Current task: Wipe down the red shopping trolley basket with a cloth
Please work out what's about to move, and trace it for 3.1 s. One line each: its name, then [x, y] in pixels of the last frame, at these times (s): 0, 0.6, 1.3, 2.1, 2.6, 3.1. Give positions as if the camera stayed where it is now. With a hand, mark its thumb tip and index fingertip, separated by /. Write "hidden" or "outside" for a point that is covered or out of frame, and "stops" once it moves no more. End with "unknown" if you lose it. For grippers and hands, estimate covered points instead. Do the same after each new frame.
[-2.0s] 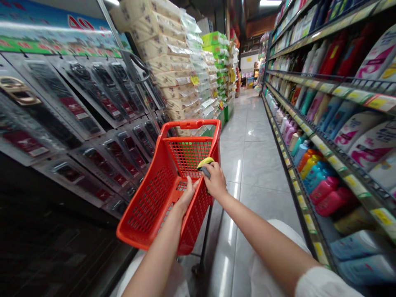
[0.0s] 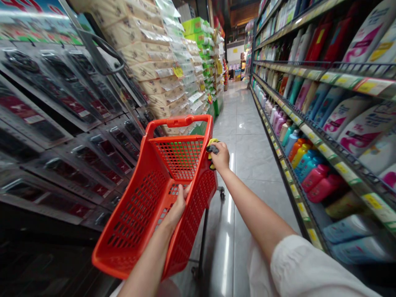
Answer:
yellow and grey cloth: [212, 151] [209, 171] [208, 176] [202, 191] [208, 172] [214, 152]
right hand: [213, 154]/[209, 147] [211, 177]/[203, 170] [209, 172]/[207, 163] [201, 206]/[199, 188] [205, 182]/[210, 167] [211, 158]/[218, 142]

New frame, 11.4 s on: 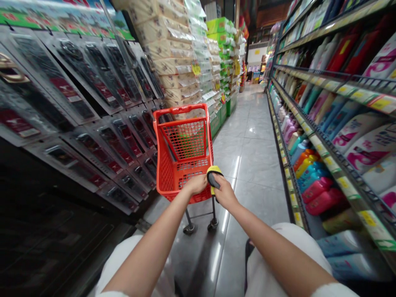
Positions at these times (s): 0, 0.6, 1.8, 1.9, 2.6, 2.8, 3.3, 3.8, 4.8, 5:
yellow and grey cloth: [214, 177] [220, 177] [219, 192] [218, 192] [222, 188] [224, 192] [234, 167] [234, 166] [234, 173] [238, 166]
right hand: [217, 189]/[207, 175] [226, 189]/[212, 178] [216, 192]/[213, 183] [216, 189]/[212, 180] [219, 189]/[217, 184] [222, 189]/[221, 184] [237, 175]/[228, 166] [235, 175]/[230, 168] [234, 178]/[231, 167] [237, 166]/[236, 154]

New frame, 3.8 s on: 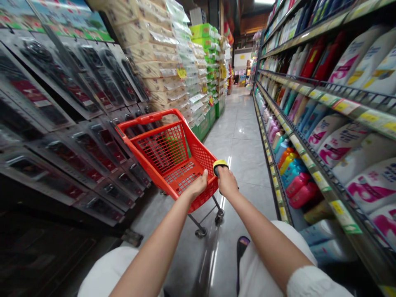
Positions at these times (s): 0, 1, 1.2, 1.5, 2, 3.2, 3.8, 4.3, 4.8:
red shopping trolley: [174, 162] [167, 165] [167, 166] [163, 164] [162, 165] [158, 166] [154, 167] [156, 166] [158, 166]
yellow and grey cloth: [220, 168] [221, 176] [224, 168] [213, 188] hidden [216, 186] [213, 189] [210, 194] [218, 165]
left hand: [207, 169]/[212, 178] [209, 186]/[201, 197] [208, 188]/[200, 199] [208, 181]/[200, 193] [205, 184]/[198, 194] [206, 181]/[199, 189] [206, 178]/[199, 186] [209, 176]/[202, 183] [206, 188]/[201, 193]
right hand: [221, 177]/[216, 170] [220, 180]/[217, 169] [224, 168]/[222, 156] [213, 191]/[210, 177] unknown

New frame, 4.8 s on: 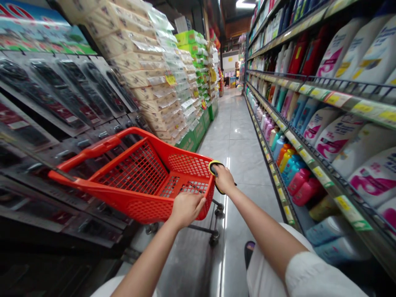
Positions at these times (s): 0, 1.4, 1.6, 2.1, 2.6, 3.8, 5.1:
red shopping trolley: [152, 181] [150, 178] [152, 179] [149, 179] [151, 178] [136, 199] [142, 194]
yellow and grey cloth: [216, 171] [219, 180] [214, 201] [216, 193] [218, 186] [220, 170] [221, 174]
left hand: [206, 198]/[201, 204] [208, 189]/[204, 197] [207, 189]/[202, 197] [209, 182]/[204, 192] [182, 187]/[178, 188] [190, 193]/[185, 198] [190, 195]/[189, 204]
right hand: [218, 176]/[209, 165] [218, 186]/[214, 176] [211, 199]/[208, 190] unknown

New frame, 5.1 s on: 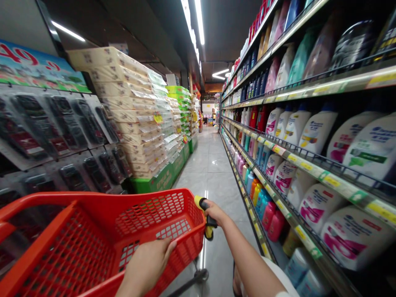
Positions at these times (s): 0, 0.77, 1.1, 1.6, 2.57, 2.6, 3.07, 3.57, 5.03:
red shopping trolley: [114, 247] [112, 256] [103, 266] [95, 277] [107, 269] [106, 270] [102, 272] [94, 278] hidden
yellow and grey cloth: [205, 214] [204, 226] [213, 218] [187, 234] [210, 228] [210, 231] [204, 236] [198, 243] [196, 207]
left hand: [174, 242]/[170, 255] [181, 235]/[172, 245] [182, 235]/[173, 248] [178, 225]/[174, 235] [184, 233]/[178, 242] [184, 233]/[178, 242] [184, 229]/[177, 236] [181, 225]/[176, 232] unknown
right hand: [205, 215]/[198, 207] [203, 246]/[200, 226] [214, 223]/[209, 210] [188, 249]/[178, 237] [209, 233]/[205, 218] [209, 235]/[205, 219] [202, 239]/[200, 224] [199, 241]/[195, 230] [200, 218]/[194, 209]

